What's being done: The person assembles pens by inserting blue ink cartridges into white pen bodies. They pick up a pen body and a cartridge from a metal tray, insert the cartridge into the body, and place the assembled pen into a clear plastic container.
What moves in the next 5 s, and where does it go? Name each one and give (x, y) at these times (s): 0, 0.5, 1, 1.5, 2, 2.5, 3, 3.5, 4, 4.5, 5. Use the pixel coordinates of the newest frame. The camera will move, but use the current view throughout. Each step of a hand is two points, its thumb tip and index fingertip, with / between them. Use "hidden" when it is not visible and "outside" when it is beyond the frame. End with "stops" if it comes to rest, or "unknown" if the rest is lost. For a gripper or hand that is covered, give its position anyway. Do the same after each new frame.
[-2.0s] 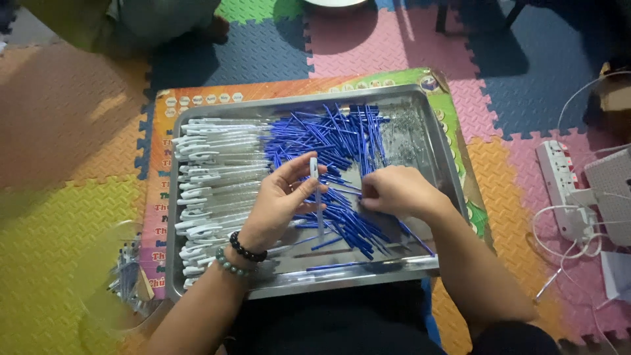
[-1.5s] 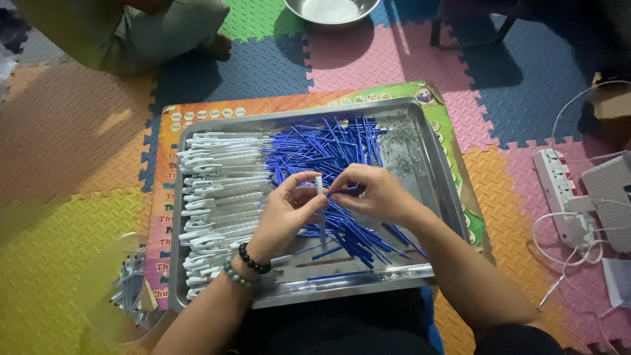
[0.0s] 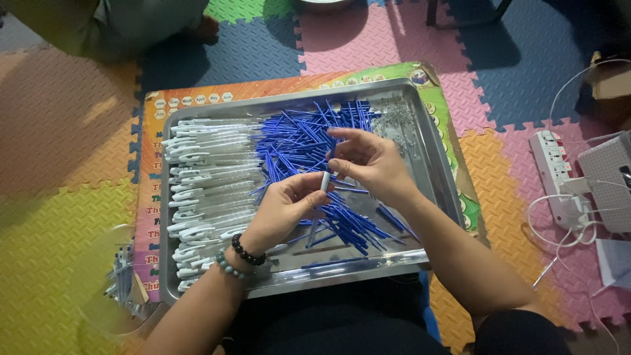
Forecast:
white pen body: (319, 202) (315, 200) (317, 203) (322, 207) (321, 208) (322, 210) (187, 250) (87, 281) hidden hidden hidden
blue ink cartridge: (332, 156) (329, 168) (338, 167) (333, 174) hidden hidden hidden hidden hidden hidden hidden
left hand: (327, 194)/(329, 173) (320, 190)/(326, 171) (325, 196)/(331, 176) (327, 196)/(333, 177) (325, 192)/(333, 176) (326, 193)/(334, 178) (238, 185)/(238, 151) (79, 265)/(58, 262) (153, 183)/(155, 173) (180, 184)/(189, 172) (253, 145)/(257, 131)
right hand: (328, 164)/(332, 131) (339, 164)/(334, 160) (342, 161)/(338, 142) (331, 161)/(334, 154) (321, 172)/(320, 168) (324, 172)/(322, 170) (355, 152)/(356, 147) (369, 170)/(380, 167) (382, 169)/(382, 168) (388, 163)/(383, 155) (384, 154)/(378, 151)

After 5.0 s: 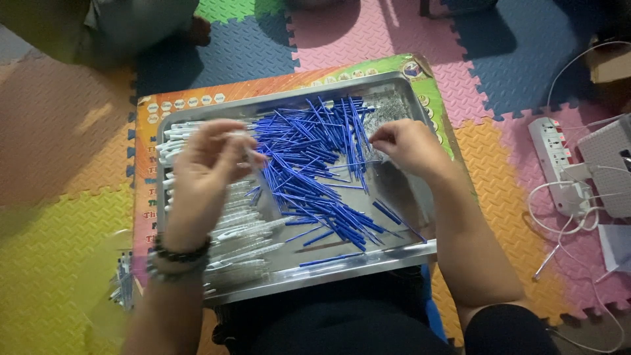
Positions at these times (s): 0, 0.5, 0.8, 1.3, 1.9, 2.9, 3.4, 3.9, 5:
white pen body: (256, 173) (305, 192) (310, 195) (308, 192) (308, 187) (314, 193) (302, 178) (309, 192) (313, 196)
left hand: (241, 144)/(244, 129) (310, 177)/(311, 155) (320, 180)/(321, 163) (319, 180)/(319, 162) (309, 176)/(310, 149) (322, 186)/(321, 155) (302, 170)/(294, 136) (314, 184)/(317, 157) (320, 187)/(327, 163)
right hand: (376, 148)/(371, 144) (357, 143)/(357, 140) (332, 152)/(333, 144) (327, 158)/(324, 153) (348, 131)/(350, 101) (324, 150)/(323, 142) (337, 153)/(336, 147) (340, 138)/(337, 135) (327, 150)/(328, 148)

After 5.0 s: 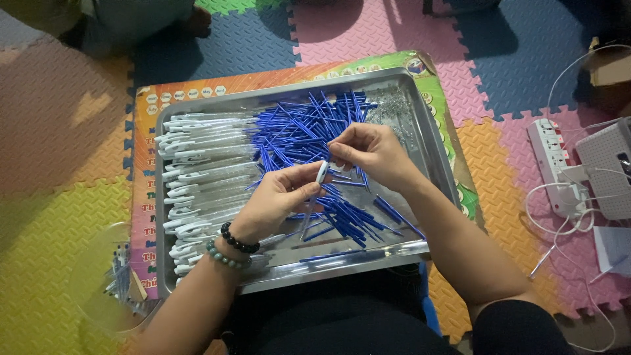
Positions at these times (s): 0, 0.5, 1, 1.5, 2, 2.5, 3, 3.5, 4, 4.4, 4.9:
white pen body: (314, 195) (315, 195) (317, 192) (319, 198) (320, 197) (316, 197) (316, 200) (316, 200) (316, 200) (317, 203) (318, 208)
left hand: (322, 186)/(329, 162) (322, 187)/(330, 164) (323, 189)/(327, 164) (325, 189)/(332, 169) (328, 191)/(329, 171) (320, 182)/(327, 169) (318, 181)/(327, 169) (321, 181)/(328, 170) (318, 180)/(329, 171) (320, 183)/(330, 174) (325, 189)/(334, 179)
right hand: (330, 149)/(330, 147) (324, 159)/(329, 160) (322, 160)/(329, 162) (324, 162)/(326, 162) (326, 165)/(334, 168) (329, 158)/(328, 155) (323, 157)/(324, 161) (321, 156)/(323, 162) (324, 160)/(322, 159) (326, 162)/(325, 163) (328, 161)/(332, 170)

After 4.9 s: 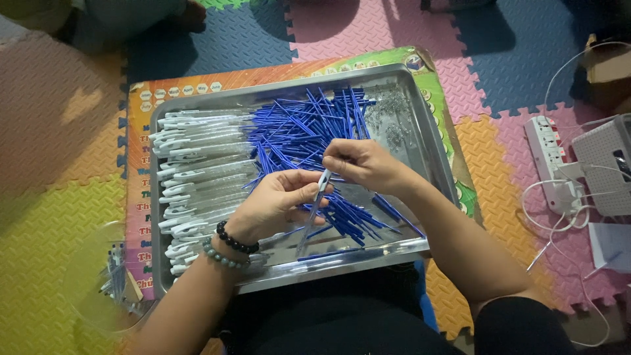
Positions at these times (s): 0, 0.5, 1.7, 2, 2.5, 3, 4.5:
white pen body: hidden hidden hidden hidden hidden (278, 140) (299, 177)
left hand: (322, 187)/(330, 177) (316, 184)/(326, 168) (59, 250)/(25, 248) (150, 189)/(153, 178) (180, 178)/(189, 172) (254, 163)/(242, 142) (303, 173)/(302, 135)
right hand: (325, 159)/(328, 169) (327, 152)/(329, 161) (363, 145)/(362, 145) (363, 145)/(362, 142) (362, 144)/(357, 136) (347, 137)/(345, 127) (323, 180)/(324, 176)

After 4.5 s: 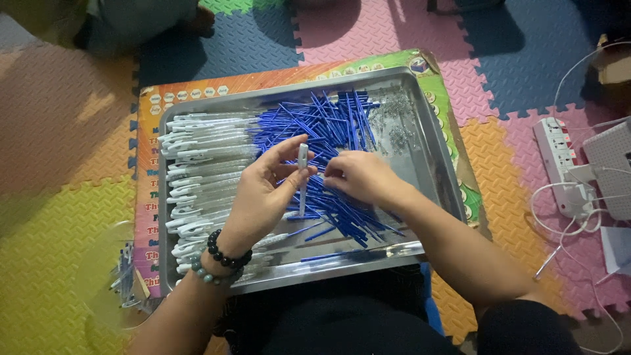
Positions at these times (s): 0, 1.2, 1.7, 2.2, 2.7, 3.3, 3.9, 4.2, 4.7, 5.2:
white pen body: (303, 177) (322, 198) (322, 198) (315, 190) (324, 201) (325, 205) stops
dark blue pen insert: (389, 211) (389, 211) (389, 211) (368, 185) (342, 153) (335, 165) hidden hidden hidden hidden
left hand: (306, 174)/(306, 136) (331, 194)/(332, 167) (327, 192)/(328, 161) (315, 179)/(315, 150) (332, 194)/(335, 169) (335, 197)/(337, 172) (331, 192)/(335, 172) (326, 190)/(335, 174) stops
right hand: (327, 181)/(328, 177) (338, 147)/(347, 92) (337, 144)/(330, 143) (372, 203)/(377, 195) (344, 138)/(347, 125) (334, 154)/(339, 141) (331, 162)/(332, 161) (330, 162)/(327, 160) (328, 166)/(331, 170) (327, 167)/(330, 170)

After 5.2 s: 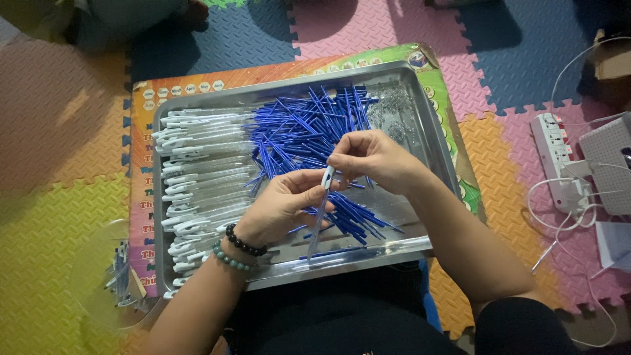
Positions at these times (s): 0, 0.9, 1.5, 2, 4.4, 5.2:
white pen body: (321, 203) (292, 192) (169, 144) (56, 227) hidden hidden
left hand: (327, 189)/(335, 173) (290, 175)/(283, 133) (161, 136)/(124, 93) (47, 219)/outside (160, 354)/(173, 333) (323, 149)/(315, 123)
right hand: (325, 163)/(328, 166) (340, 140)/(336, 133) (377, 136)/(381, 136) (363, 141)/(369, 136) (401, 133)/(401, 129) (374, 140)/(367, 133)

